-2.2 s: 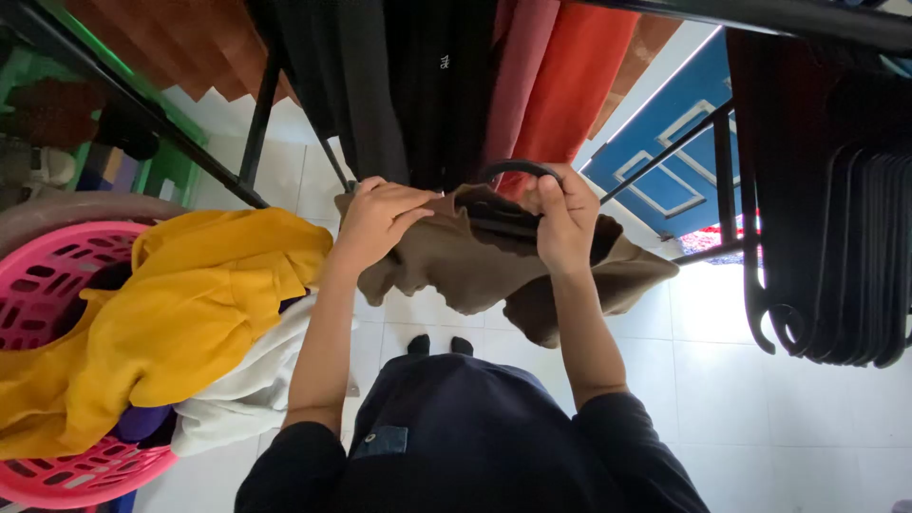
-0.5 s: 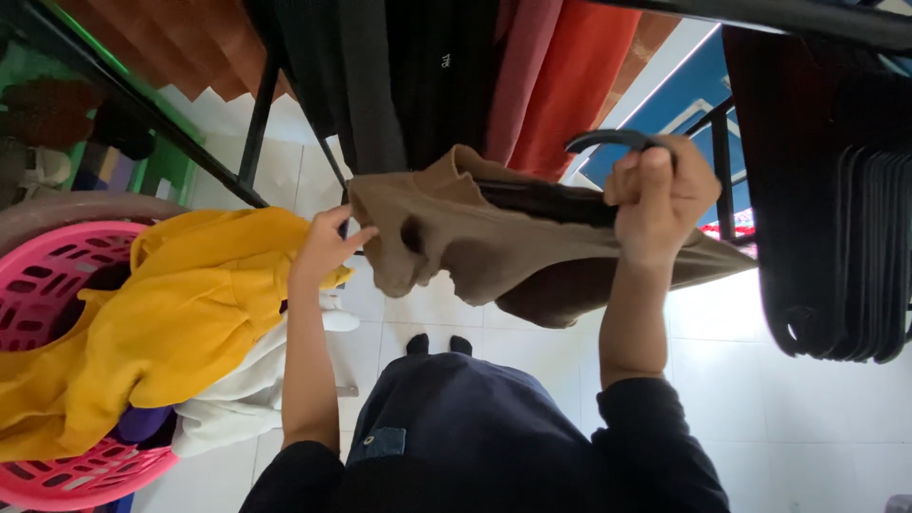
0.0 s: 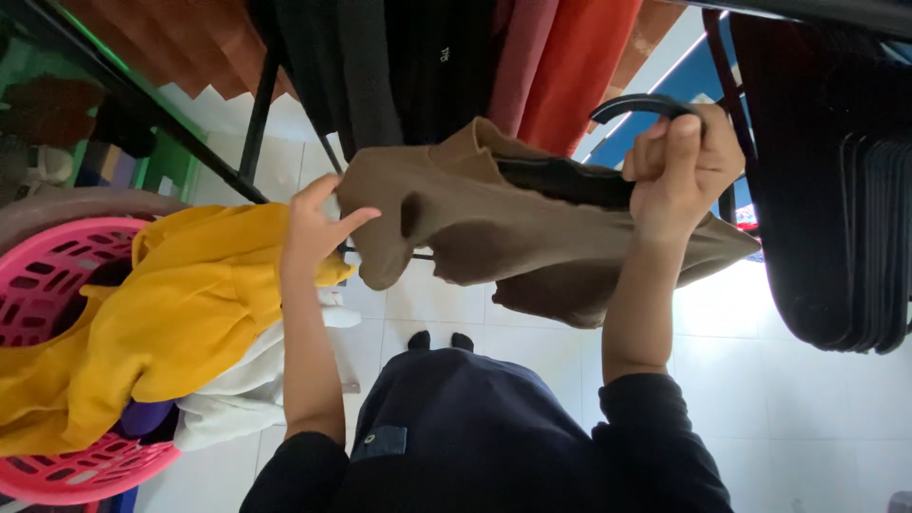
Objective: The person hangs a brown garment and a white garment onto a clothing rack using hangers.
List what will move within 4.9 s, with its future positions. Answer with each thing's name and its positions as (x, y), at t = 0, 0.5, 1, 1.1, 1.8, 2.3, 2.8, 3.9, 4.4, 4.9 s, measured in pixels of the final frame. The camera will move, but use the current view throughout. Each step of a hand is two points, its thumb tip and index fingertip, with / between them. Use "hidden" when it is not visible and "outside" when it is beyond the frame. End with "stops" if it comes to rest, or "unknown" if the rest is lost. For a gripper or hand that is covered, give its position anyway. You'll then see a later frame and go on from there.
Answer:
brown garment: (513, 235) (503, 241) (484, 255) (481, 255) (501, 242) (505, 262) (477, 264) (474, 211) (473, 203) (486, 239)
black plastic hanger: (606, 185) (596, 194) (566, 210) (562, 215) (593, 200) (493, 173) (504, 186) (416, 132) (396, 127) (502, 171)
left hand: (378, 212)/(351, 186) (358, 161)/(350, 152) (323, 139)/(314, 131) (320, 131)/(313, 122) (384, 169)/(358, 130) (515, 204)/(505, 183) (502, 206)/(492, 186) (435, 150)/(397, 140) (410, 141)/(370, 137) (500, 191)/(475, 178)
right hand: (690, 127)/(657, 140) (668, 127)/(639, 148) (625, 153)/(610, 175) (621, 162)/(606, 182) (680, 151)/(647, 162) (512, 175)/(506, 170) (519, 201)/(530, 149) (649, 175)/(650, 159) (677, 209)/(669, 187) (613, 187)/(617, 162)

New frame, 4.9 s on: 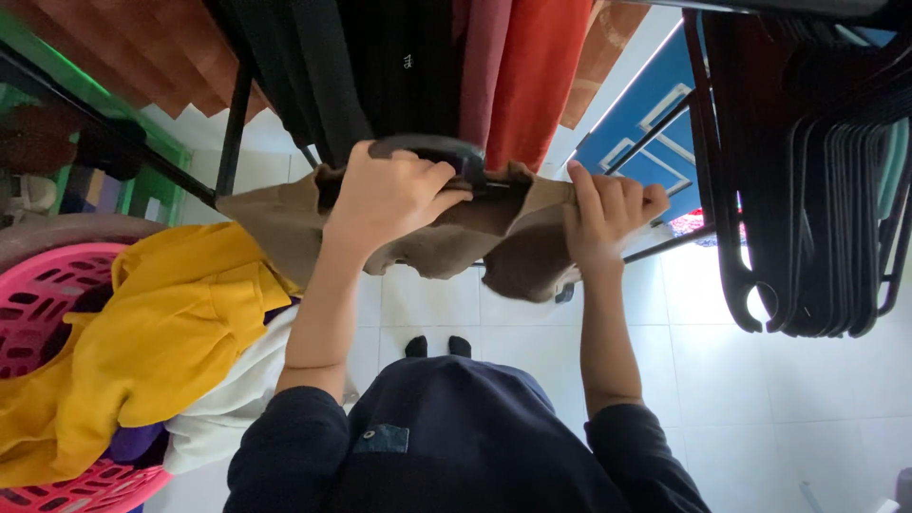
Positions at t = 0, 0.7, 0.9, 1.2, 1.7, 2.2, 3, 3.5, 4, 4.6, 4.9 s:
brown garment: (456, 242) (492, 235) (492, 215) (487, 202) (501, 239) (559, 270) (642, 326) (618, 241) (590, 189) (652, 40) outside
black plastic hanger: (467, 174) (559, 144) (578, 127) (588, 129) (554, 171) (666, 264) (676, 278) (695, 205) (673, 102) outside outside
left hand: (465, 194)/(440, 182) (331, 204)/(309, 182) (334, 176)/(308, 153) (318, 160)/(283, 140) (410, 153)/(415, 137) (533, 175)/(544, 160) (601, 168)/(601, 143) (533, 133)/(530, 121) (577, 33)/(578, 2) outside outside
right hand: (580, 185)/(580, 160) (704, 157)/(681, 141) (686, 164)/(688, 137) (678, 173)/(686, 145) (657, 200)/(661, 187) (662, 287)/(691, 284) (704, 341)/(704, 324) (706, 254)/(712, 241) (677, 133)/(700, 124) outside outside

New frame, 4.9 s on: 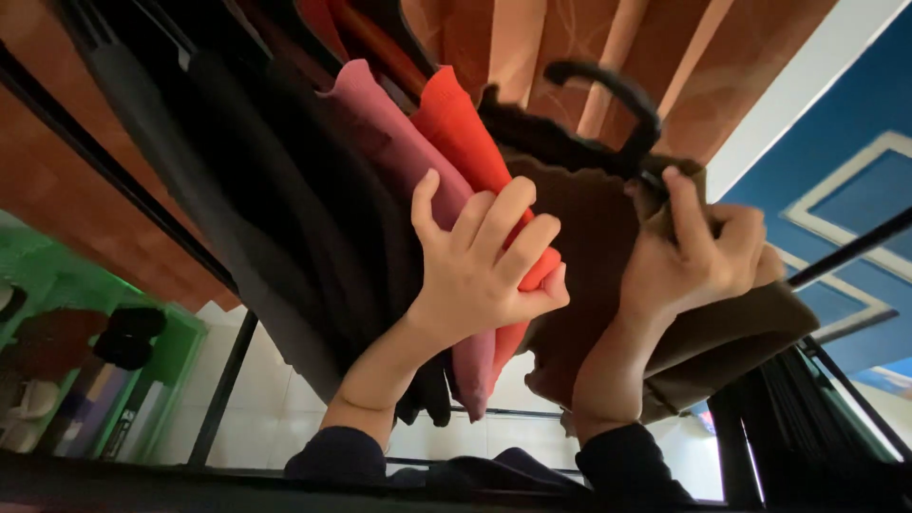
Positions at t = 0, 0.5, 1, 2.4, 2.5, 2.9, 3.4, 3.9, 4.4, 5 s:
brown garment: (606, 264) (560, 152) (549, 186) (568, 187) (567, 190) (569, 188) (495, 193) (495, 193) hidden hidden
black plastic hanger: (627, 154) outside outside hidden hidden hidden hidden hidden hidden hidden
left hand: (556, 257)/(550, 218) (532, 253)/(530, 217) (531, 233)/(527, 200) (458, 282)/(477, 248) (466, 297)/(486, 264) (477, 390)/(468, 350) (441, 423)/(387, 371) (361, 506)/(283, 496) outside outside
right hand: (663, 204)/(669, 178) (584, 17)/outside (489, 33)/(534, 9) (602, 326)/(617, 299) (528, 315)/(605, 297) (547, 324)/(605, 318) (474, 404)/(511, 361) (384, 456)/(395, 403) outside outside

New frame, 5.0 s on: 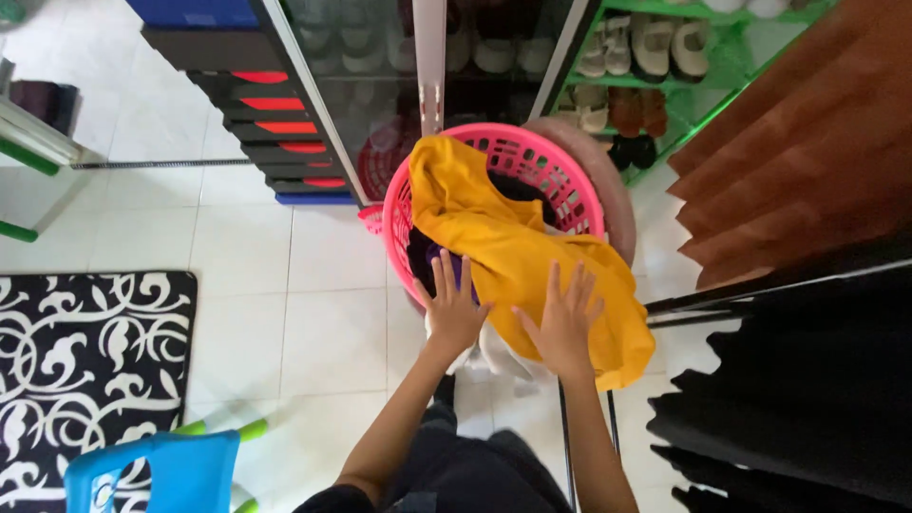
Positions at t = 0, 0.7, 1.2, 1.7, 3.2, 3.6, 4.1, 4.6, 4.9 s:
mustard yellow sweatshirt: (520, 264) (520, 264) (520, 264) (525, 285) (552, 255) (601, 202) (530, 242) (517, 248) (511, 254)
left hand: (493, 304)/(463, 257) (489, 285)/(470, 257) (483, 276)/(461, 248) (485, 274)/(463, 241) (459, 173)/(446, 165) (469, 148)/(450, 133) (484, 234)/(476, 219) (485, 243)/(466, 227) (484, 246)/(463, 230)
right hand: (515, 308)/(560, 262) (506, 278)/(525, 249) (493, 258)/(518, 243) (527, 232)/(515, 225) (543, 288)/(556, 269) (646, 239)/(661, 216) (504, 254)/(515, 224) (559, 270)/(585, 236) (561, 275)/(562, 272)

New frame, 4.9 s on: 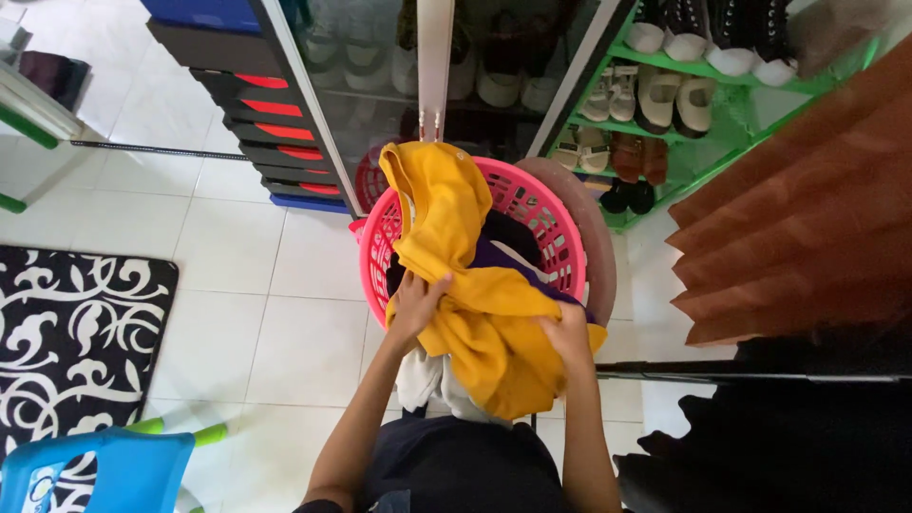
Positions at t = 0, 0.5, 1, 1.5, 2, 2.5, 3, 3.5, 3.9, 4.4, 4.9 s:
mustard yellow sweatshirt: (473, 289) (420, 298) (413, 300) (414, 303) (432, 319) (482, 277) (499, 262) stops
white garment: (439, 385) (439, 385) (439, 385) (439, 385) (439, 385) (439, 385) (439, 385) (410, 437) outside outside outside
purple garment: (506, 264) (506, 264) (506, 264) (506, 264) (506, 264) (506, 264) (506, 264) (492, 379) (489, 405) (523, 403) outside
left hand: (448, 279)/(430, 261) (310, 245)/(332, 231) (287, 261)/(300, 244) (388, 290)/(375, 274) (422, 310)/(377, 290) (467, 264)/(448, 242) (455, 383)/(414, 354) (429, 374)/(416, 358) (387, 331)/(368, 321) (305, 444)/(294, 415) (439, 429)/(393, 346)
right hand: (532, 312)/(534, 309) (409, 421)/(418, 364) (476, 378)/(488, 339) (468, 392)/(459, 353) (485, 387)/(508, 334) (564, 310)/(573, 296) (471, 372)/(489, 306) (517, 312)/(517, 305) (439, 427)/(452, 394) (455, 393)/(469, 371) (510, 330)/(513, 301)

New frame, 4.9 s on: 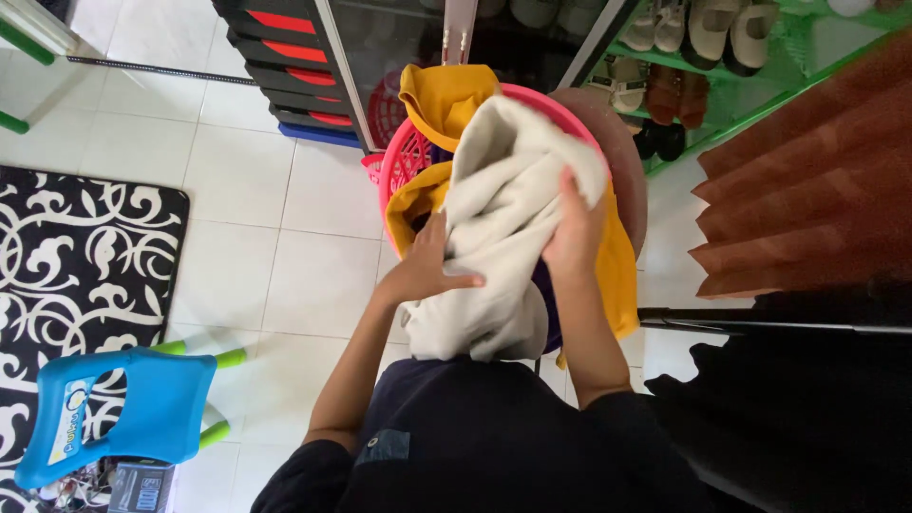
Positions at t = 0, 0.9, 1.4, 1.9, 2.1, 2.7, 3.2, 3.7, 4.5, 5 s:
white garment: (499, 228) (556, 254) (552, 248) (516, 210) (519, 218) (559, 256) (614, 266) (609, 292) (760, 450) outside
left hand: (479, 284)/(441, 210) (495, 251)/(490, 228) (472, 257)/(471, 226) (368, 209)/(359, 195) (408, 220)/(386, 187) (488, 177)/(480, 165) (538, 275)/(543, 270) (584, 315)/(594, 272) (692, 405)/(714, 383) outside
right hand: (564, 170)/(566, 151) (640, 153)/(644, 166) (545, 243)/(560, 215) (610, 221)/(605, 212) (627, 203)/(622, 184) (559, 276)/(565, 251) (667, 287)/(665, 260) (679, 316)/(676, 308) (826, 497)/(813, 470) outside

